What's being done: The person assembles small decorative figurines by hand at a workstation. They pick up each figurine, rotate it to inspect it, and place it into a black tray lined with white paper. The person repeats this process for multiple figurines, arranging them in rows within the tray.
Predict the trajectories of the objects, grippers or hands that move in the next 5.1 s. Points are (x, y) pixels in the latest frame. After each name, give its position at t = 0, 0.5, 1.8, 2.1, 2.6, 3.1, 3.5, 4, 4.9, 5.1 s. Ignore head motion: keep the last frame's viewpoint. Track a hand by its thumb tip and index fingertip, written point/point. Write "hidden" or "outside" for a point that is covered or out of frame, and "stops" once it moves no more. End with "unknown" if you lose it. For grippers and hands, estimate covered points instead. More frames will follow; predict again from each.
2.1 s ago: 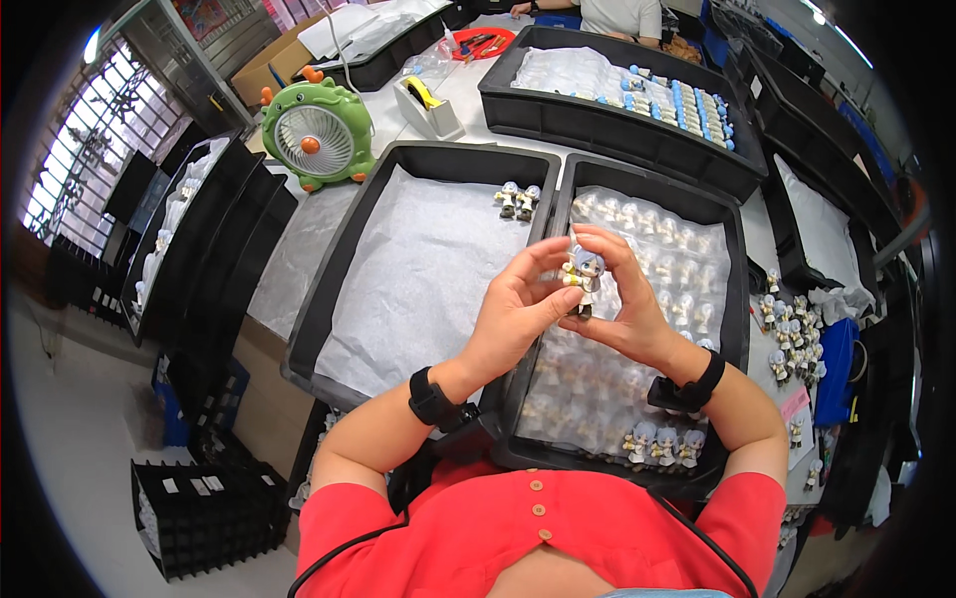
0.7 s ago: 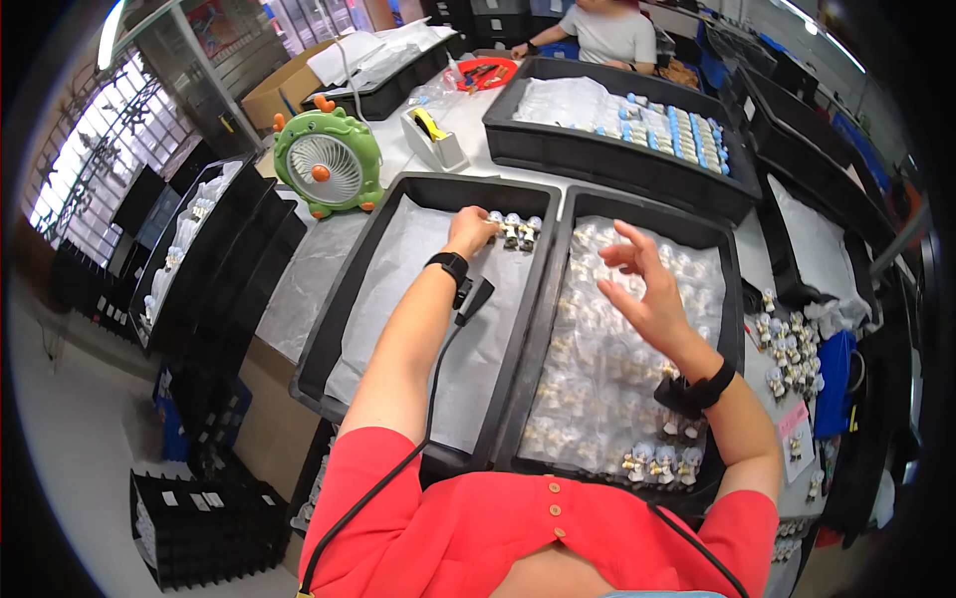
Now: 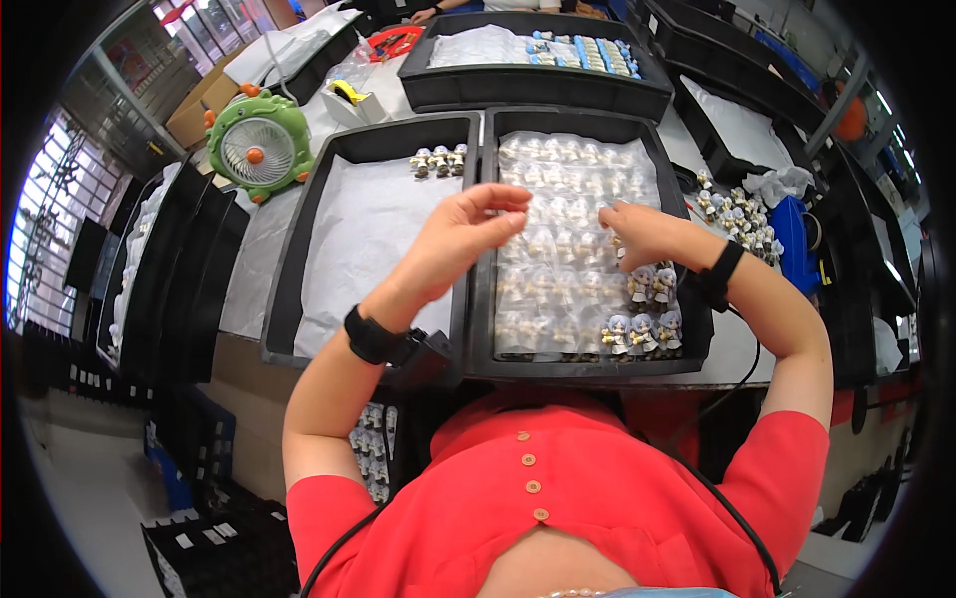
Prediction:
white-haired figurine: (623, 248) (454, 257) (523, 174) (527, 164) (512, 176) (514, 186) (505, 186) (511, 180) (510, 197) (511, 196)
left hand: (519, 218)/(529, 198) (486, 270)/(486, 207) (515, 181)/(523, 166) (491, 161)/(520, 156) (473, 172)/(496, 160) (479, 183)/(504, 172) (495, 198)/(497, 175) (500, 202)/(491, 181) (514, 207)/(498, 178) (517, 207)/(496, 175)
right hand: (622, 267)/(603, 225) (517, 285)/(476, 183) (521, 230)/(513, 132) (531, 221)/(532, 129) (524, 224)/(535, 192) (524, 236)/(531, 201) (527, 232)/(527, 191) (534, 206)/(516, 179) (531, 214)/(505, 192) (530, 217)/(505, 191)

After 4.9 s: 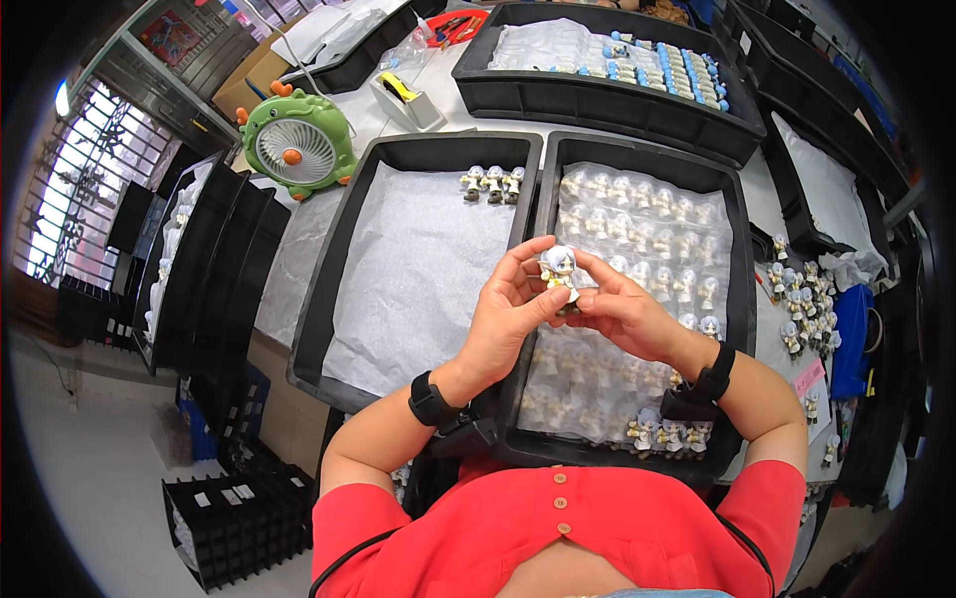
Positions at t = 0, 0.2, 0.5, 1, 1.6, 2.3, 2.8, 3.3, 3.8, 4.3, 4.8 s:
white-haired figurine: (560, 277) (562, 276) (565, 272) (552, 271) (440, 175) (450, 179) stops
white-haired figurine: (708, 327) (708, 327) (708, 327) (708, 327) (708, 327) (708, 327) (680, 313) (588, 282) (565, 277) (569, 281) (561, 276)
left hand: (562, 289)/(552, 240) (566, 290)/(551, 236) (561, 290)/(548, 235) (561, 290)/(554, 238) (451, 175)/(432, 171) (449, 176)/(437, 157) (583, 302)/(604, 262) (565, 283)/(576, 248) (547, 275)/(558, 246) (542, 272)/(562, 254) (532, 267)/(545, 256)
right hand: (582, 293)/(559, 250) (581, 295)/(560, 249) (580, 299)/(562, 242) (576, 300)/(570, 248) (590, 276)/(581, 245) (701, 325)/(700, 292) (687, 330)/(688, 295) (605, 270)/(589, 245) (599, 265)/(583, 248) (592, 269)/(578, 253) (575, 317)/(567, 241)

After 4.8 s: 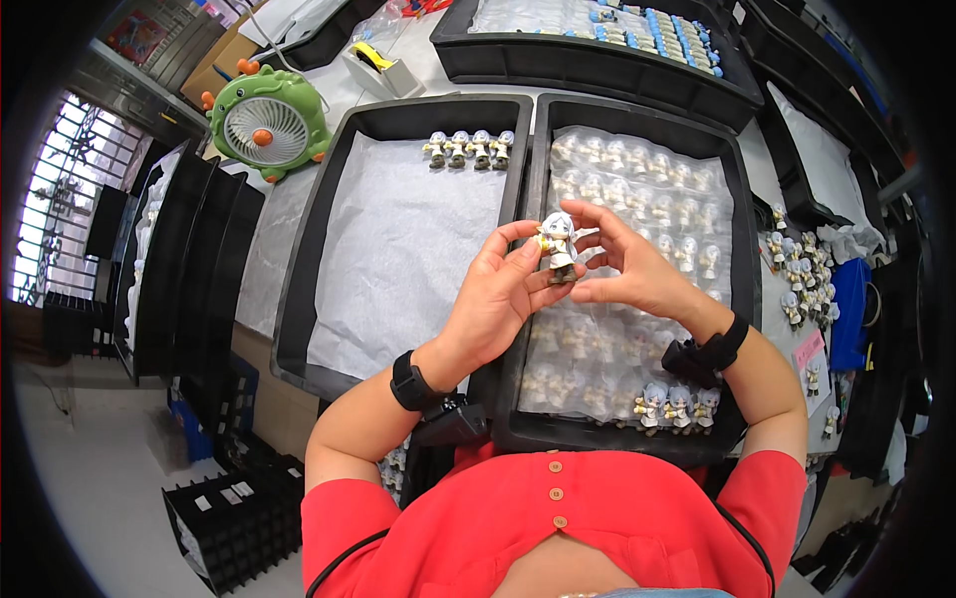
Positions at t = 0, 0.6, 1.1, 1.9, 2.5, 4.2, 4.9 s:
white-haired figurine: (559, 247) (562, 249) (564, 248) (561, 260) (548, 249) (392, 153) (414, 154)
left hand: (528, 238)/(541, 226) (538, 246)/(539, 228) (534, 246)/(537, 223) (548, 248)/(580, 234) (530, 234)/(559, 220) (393, 150)/(385, 139) (413, 150)/(407, 141)
right hand: (577, 290)/(564, 209) (569, 294)/(558, 213) (572, 291)/(566, 209) (561, 314)/(558, 224) (562, 301)/(571, 217) (574, 269)/(584, 261) (574, 262)/(583, 255)

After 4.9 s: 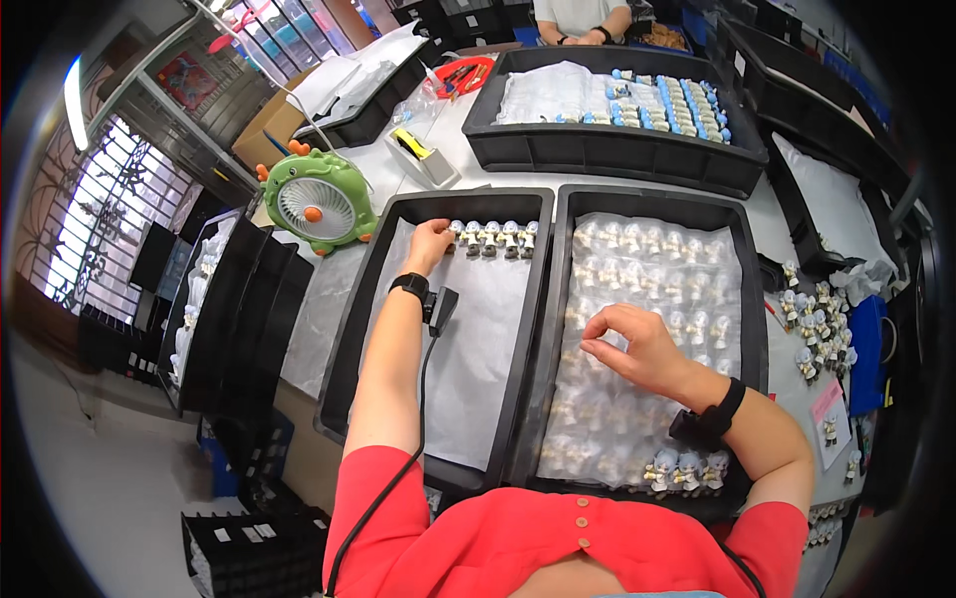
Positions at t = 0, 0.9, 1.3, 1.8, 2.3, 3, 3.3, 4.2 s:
white-haired figurine: (660, 469) (660, 469) (658, 470) (589, 396) (573, 351) stops
left hand: (453, 233)/(448, 224) (579, 356)/(588, 329) (592, 375)/(605, 352) (581, 351)/(615, 352) (572, 352)/(574, 307) (554, 334)/(560, 297) (556, 334)/(559, 301) (560, 335)/(574, 310)
right hand: (589, 344)/(597, 337) (649, 443)/(641, 418) (674, 468)/(658, 449) (612, 398)/(601, 359) (577, 385)/(573, 313) (582, 384)/(577, 299) stops

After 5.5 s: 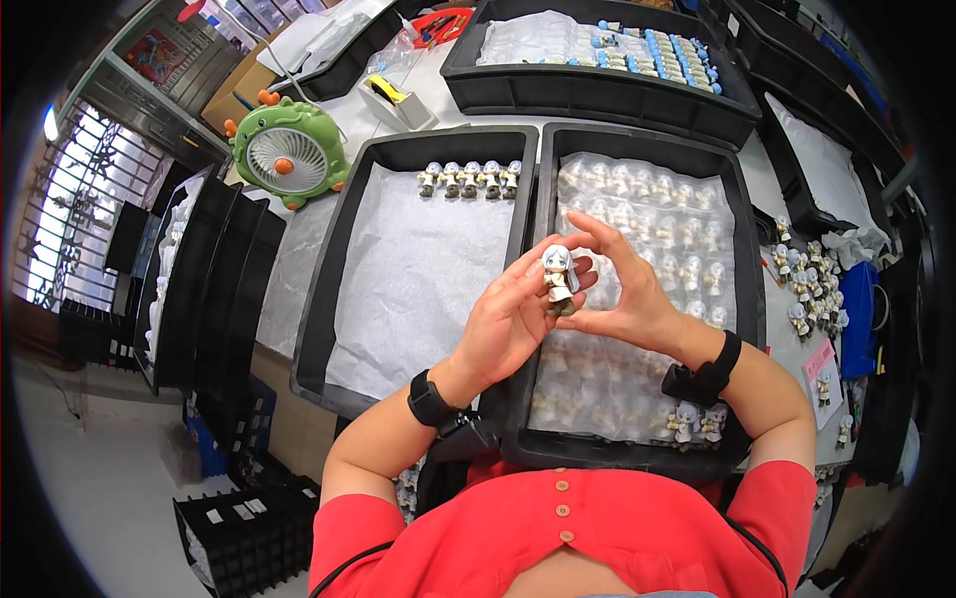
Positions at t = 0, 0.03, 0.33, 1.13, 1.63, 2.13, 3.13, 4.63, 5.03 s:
white-haired figurine: (559, 280) (559, 280) (559, 277) (561, 273) (556, 267) (555, 267) (556, 267) (565, 281) (581, 289)
small flat red tool: hidden hidden hidden hidden hidden hidden hidden (763, 354) (794, 324)
left hand: (538, 260)/(561, 234) (538, 260)/(561, 234) (537, 258)/(567, 236) (541, 260)/(565, 237) (539, 266)/(552, 229) (542, 264)/(551, 225) (541, 264)/(553, 222) (563, 288)/(563, 248) (575, 294)/(581, 251)
right hand: (566, 319)/(573, 214) (567, 320)/(572, 215) (568, 319)/(570, 222) (574, 311)/(567, 240) (576, 309)/(571, 298) (578, 306)/(572, 292) (592, 286)/(596, 274) (762, 364)/(768, 352) (796, 319)/(799, 309)

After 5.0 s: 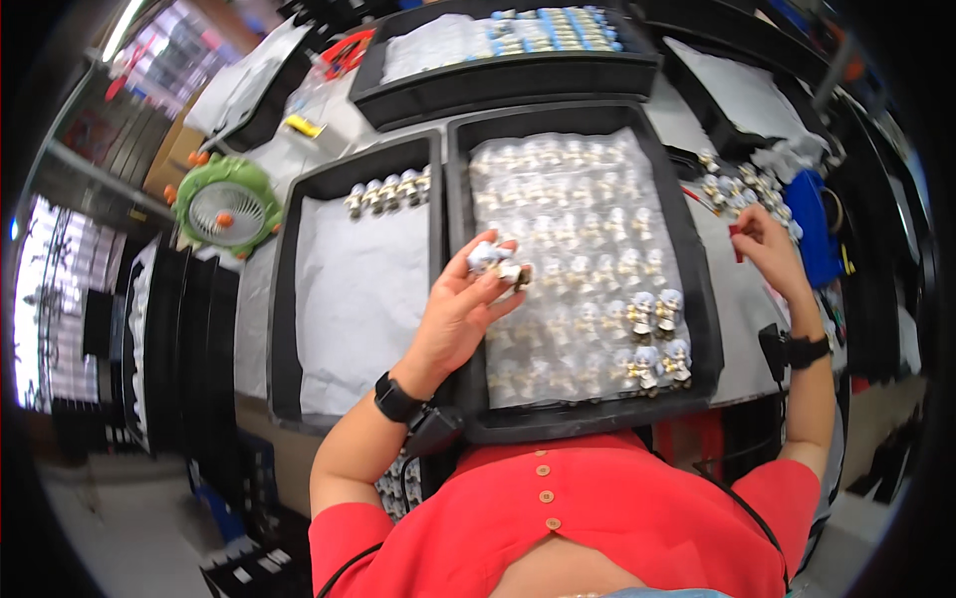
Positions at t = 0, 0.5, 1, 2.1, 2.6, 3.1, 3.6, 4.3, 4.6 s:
white-haired figurine: (499, 266) (497, 266) (501, 270) (506, 274) (508, 278) stops
small flat red tool: (736, 244) (537, 259) (526, 280) (530, 266) (526, 283) (524, 296) (524, 297) (535, 287) (535, 281)
left hand: (492, 272)/(492, 232) (484, 263)/(496, 236) (493, 266)/(505, 240) (498, 267)/(511, 243) (501, 271)/(515, 247) stops
right hand: (737, 239)/(738, 228) (531, 270)/(527, 250) (536, 275)/(529, 268) (543, 267)/(538, 258) (540, 277)/(534, 273) (539, 286)/(531, 279) (538, 297)/(531, 287) (550, 285)/(542, 278) (550, 282)/(544, 276)

